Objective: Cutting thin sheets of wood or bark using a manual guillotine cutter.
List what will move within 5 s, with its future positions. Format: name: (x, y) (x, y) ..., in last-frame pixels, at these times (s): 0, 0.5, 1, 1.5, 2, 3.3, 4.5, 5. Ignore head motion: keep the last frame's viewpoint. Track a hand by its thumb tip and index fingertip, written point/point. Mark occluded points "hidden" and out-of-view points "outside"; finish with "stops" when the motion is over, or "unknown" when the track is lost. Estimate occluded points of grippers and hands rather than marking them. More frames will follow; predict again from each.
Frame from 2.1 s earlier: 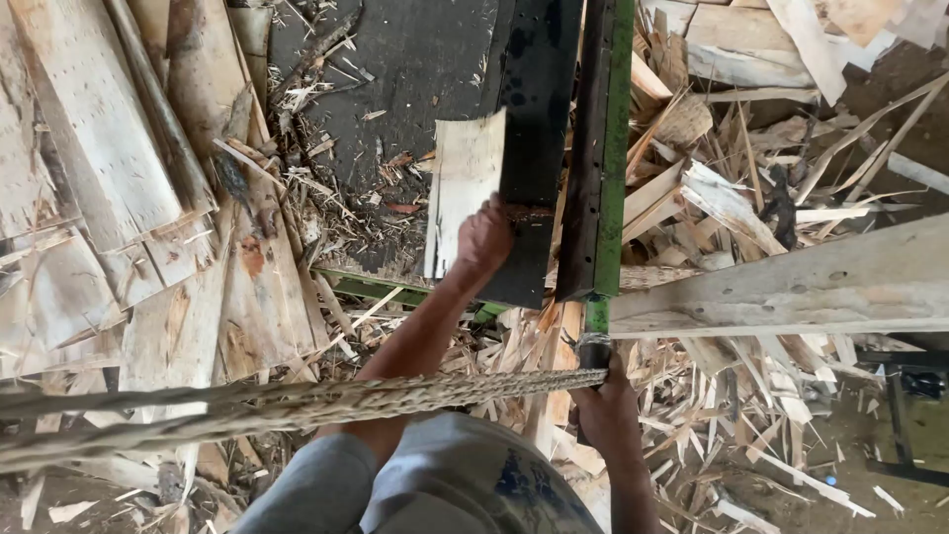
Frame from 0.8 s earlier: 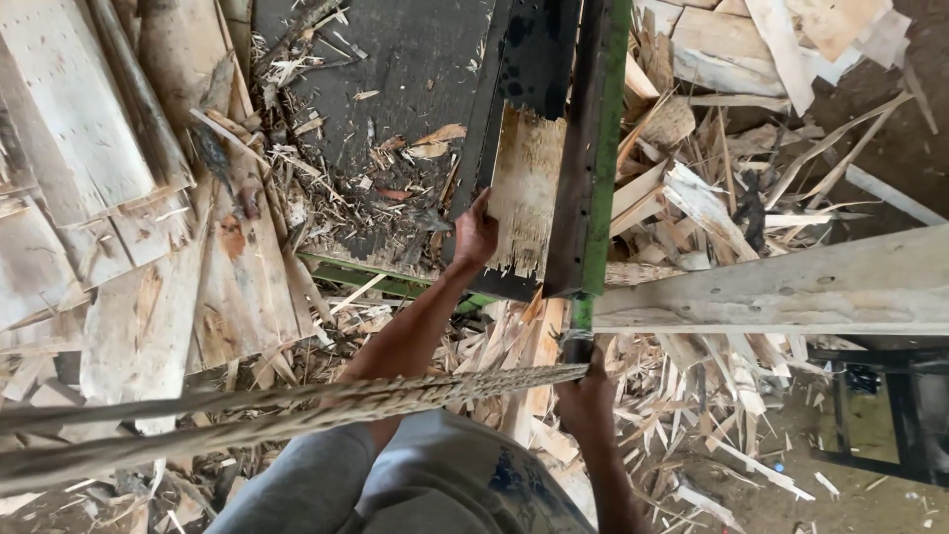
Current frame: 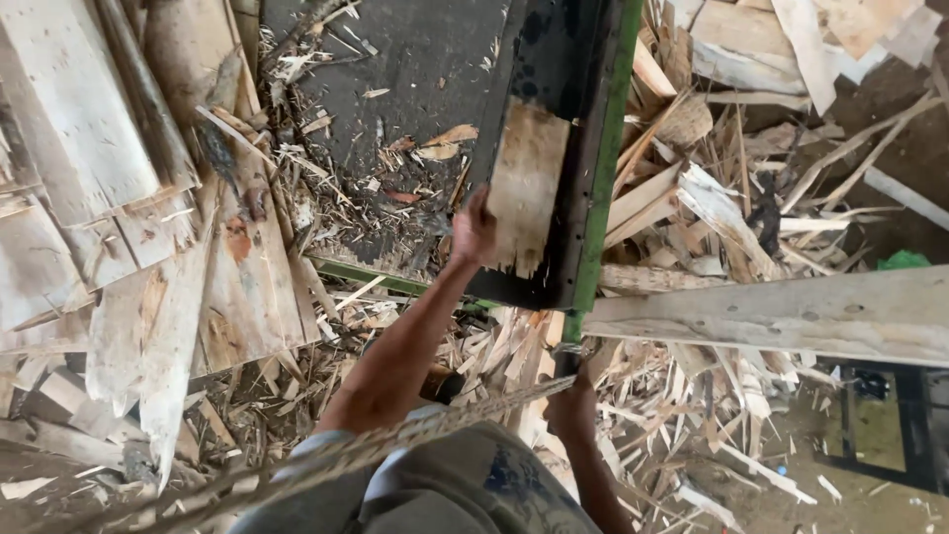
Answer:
green guillotine blade lever: (596, 171) (618, 179) (635, 188) (607, 179) (600, 180) (617, 169) (621, 82) outside
small rectangular veneer piece: (526, 185) (493, 192) (498, 183) (491, 188) (481, 233) (456, 193) (473, 227) hidden
left hand: (483, 207)/(485, 183) (440, 154)/(474, 153) (466, 136)/(488, 142) (446, 146)/(469, 150) (454, 220)/(452, 217) (469, 212)/(473, 221) (467, 264)/(461, 260) outside
right hand: (551, 382)/(567, 359) (572, 390)/(597, 364) (602, 408)/(636, 380) (548, 388)/(577, 369) (554, 386)/(580, 369) (587, 395)/(601, 360) (563, 363)/(569, 346) unknown

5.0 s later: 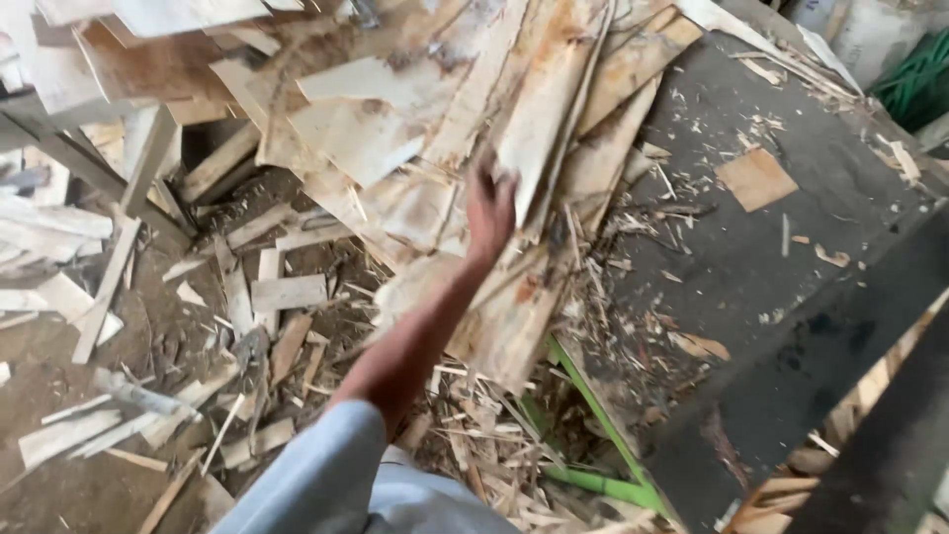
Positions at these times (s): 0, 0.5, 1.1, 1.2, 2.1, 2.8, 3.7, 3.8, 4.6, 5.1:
long pale veneer sheet: (546, 104) (546, 104) (546, 104) (546, 104) (542, 88) (546, 84) (587, 96) (604, 93) (620, 142) (577, 110)
large forked veneer sheet: (437, 200) (437, 200) (446, 230) (439, 228) (438, 221) (462, 167) (491, 155) (487, 147) (438, 110) (400, 51)
left hand: (510, 171)/(487, 150) (409, 297)/(410, 268) (410, 320)/(405, 296) (414, 325)/(411, 308) (395, 323)/(400, 312) (428, 251)/(433, 239) (417, 241)/(425, 225) (414, 239)/(421, 214) (363, 218)/(372, 199) (395, 242)/(376, 187)

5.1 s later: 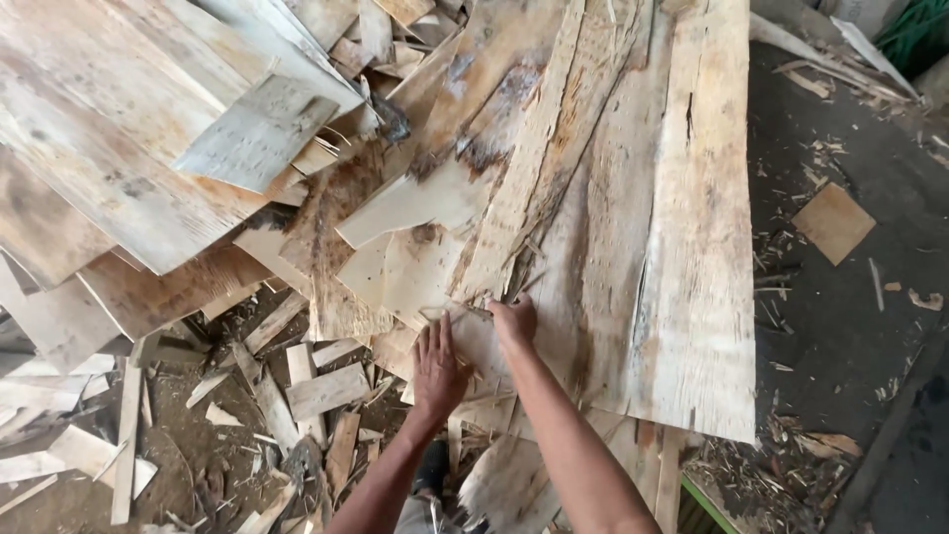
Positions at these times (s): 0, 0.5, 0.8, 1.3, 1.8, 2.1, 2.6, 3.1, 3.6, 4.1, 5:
bunch of narrow rough veneer strips: (546, 156) (547, 127) (683, 142) (814, 304) (785, 252) stops
large forked veneer sheet: (556, 267) (556, 267) (556, 267) (554, 214) (568, 222) (549, 219) (536, 233) (547, 237) (704, 285) (753, 300) (736, 334)
left hand: (473, 371)/(440, 312) (464, 367)/(435, 312) (463, 367)/(440, 316) (426, 348)/(427, 316) (454, 330)/(457, 330) (440, 323)/(443, 320) (430, 381)/(441, 375) (484, 415)/(489, 388) (498, 383)/(499, 349) (484, 352)/(473, 313) (575, 341)/(589, 341)
right hand: (490, 300)/(520, 292) (509, 241)/(517, 237) (717, 258)/(747, 236) (751, 528)/(773, 508) (614, 388)/(631, 371) (557, 321)/(575, 322) (550, 323)/(552, 326) (599, 296)/(607, 283) (727, 418)/(736, 415) (790, 484)/(805, 471) (634, 518)/(641, 485)

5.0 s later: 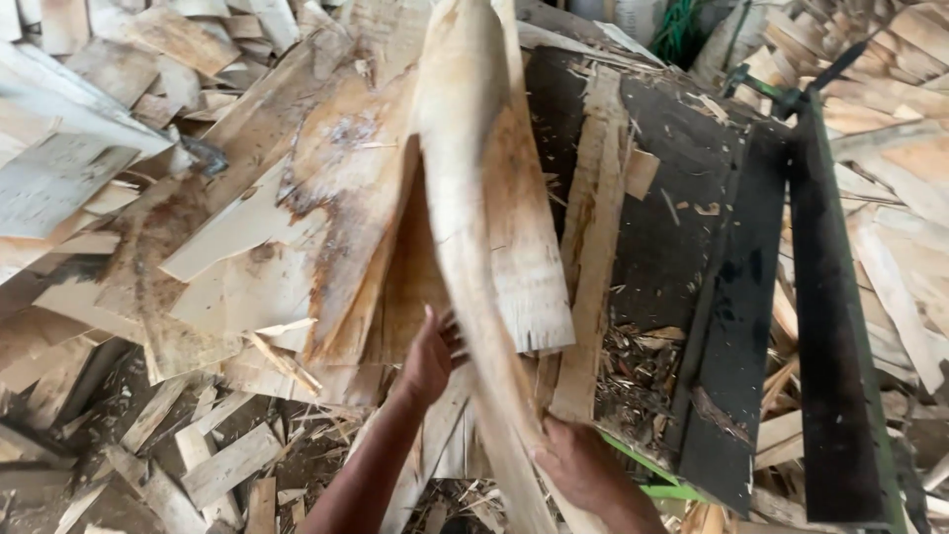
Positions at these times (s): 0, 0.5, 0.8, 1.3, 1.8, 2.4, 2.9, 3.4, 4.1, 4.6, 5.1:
large forked veneer sheet: (467, 237) (491, 253) (549, 285) (648, 269) (563, 306) (587, 284) (587, 223) (537, 245) (556, 278) stops
dark-stained notched veneer sheet: (348, 178) (348, 178) (348, 178) (348, 178) (348, 178) (348, 178) (348, 178) (348, 178) (394, 162) (406, 216) (560, 212)
left hand: (435, 315)/(461, 315) (478, 249)/(477, 230) (540, 216)/(541, 181) (695, 167)/(667, 91) (505, 427)/(494, 396) (486, 384)/(490, 379) (432, 380)/(441, 382) (382, 343)/(353, 327) (356, 303)/(354, 309) (449, 407)/(436, 390) (514, 349)/(525, 334)
right hand: (530, 452)/(532, 421) (554, 473)/(560, 456) (567, 447)/(579, 443) (632, 400)/(644, 398) (598, 385)/(602, 369) (624, 307)/(629, 294) (655, 210)/(659, 214) (555, 317)/(580, 278) (500, 348)/(515, 316) (471, 347)/(467, 326) (574, 392)/(579, 369)

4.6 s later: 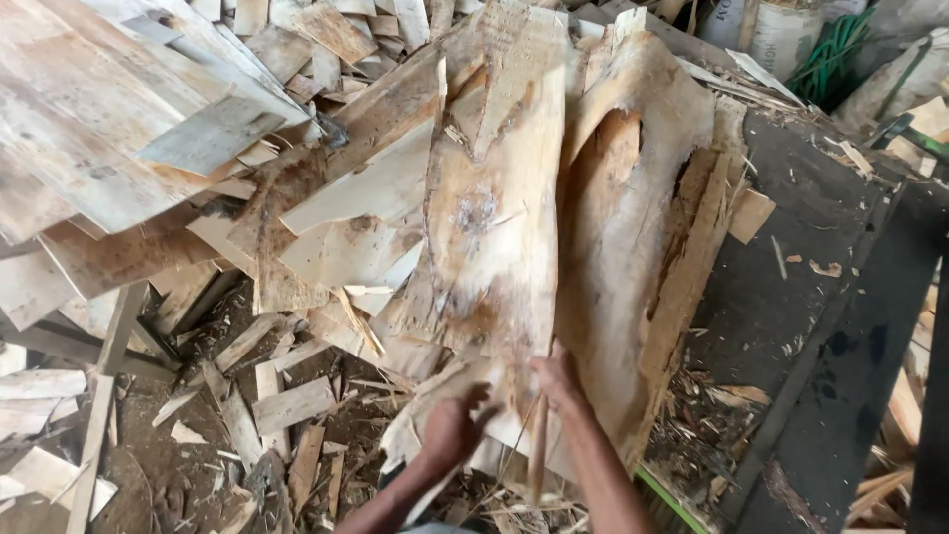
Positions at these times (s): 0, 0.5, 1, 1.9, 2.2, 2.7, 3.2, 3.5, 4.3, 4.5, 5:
green guillotine blade lever: (934, 430) (934, 430) (934, 430) outside outside outside outside (914, 433) outside outside outside
dark-stained notched veneer sheet: (497, 223) (667, 246) (765, 372) (787, 381) (789, 383) (767, 372) (772, 365) (785, 363) (811, 372) (791, 380) (784, 368)
left hand: (499, 409)/(489, 390) (574, 368)/(588, 359) (689, 504)/(689, 500) (699, 494)/(696, 477) (700, 485)/(702, 461) (695, 489)/(692, 458) (702, 472)/(704, 457) (711, 473)/(711, 454) (701, 506)/(704, 442) (696, 507)/(698, 465) (693, 435)/(693, 428)
right hand: (531, 359)/(532, 339) (628, 429)/(638, 408) (714, 532)/(729, 521) outside outside outside outside outside outside outside outside

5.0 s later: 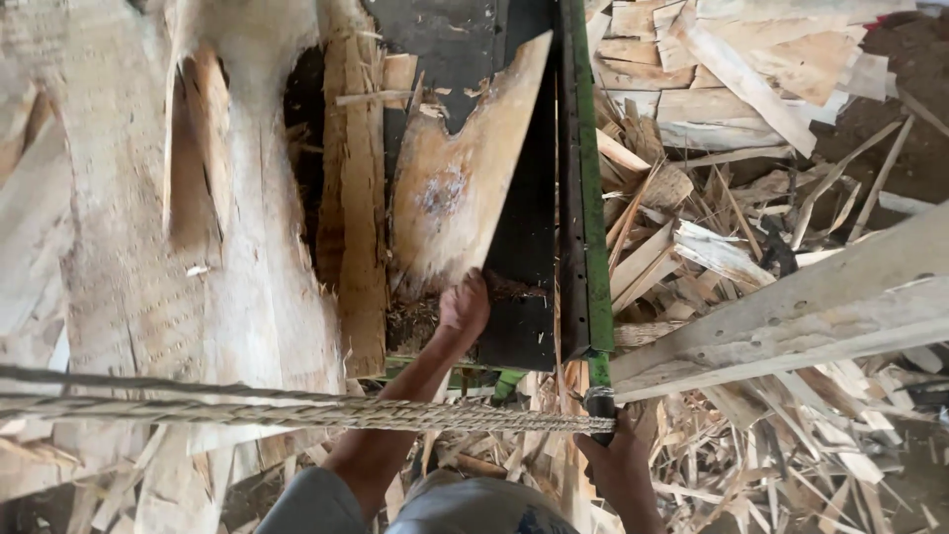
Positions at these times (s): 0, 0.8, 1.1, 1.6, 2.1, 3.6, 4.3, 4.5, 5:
green guillotine blade lever: (583, 193) (586, 197) (575, 196) (569, 198) (579, 210) (567, 225) (566, 215) (564, 206) (563, 194)
dark-stained notched veneer sheet: (457, 193) (479, 213) (488, 217) (511, 235) (524, 230) (527, 240) (507, 226) (501, 220) (449, 187)
left hand: (475, 284)/(473, 278) (417, 307)/(413, 275) (431, 320)/(426, 280) (462, 337)/(451, 300) (492, 302)/(484, 271) (498, 286)/(495, 258) (477, 281)/(473, 251) (483, 258)/(488, 259) (468, 239)/(461, 256)
right hand: (580, 433)/(597, 424) (585, 417)/(599, 400) (583, 415)/(597, 394) (582, 413)/(596, 390) (587, 413)/(598, 386) (571, 407)/(594, 376) (562, 407)/(583, 380) (572, 414)/(580, 384) (575, 419)/(588, 402)

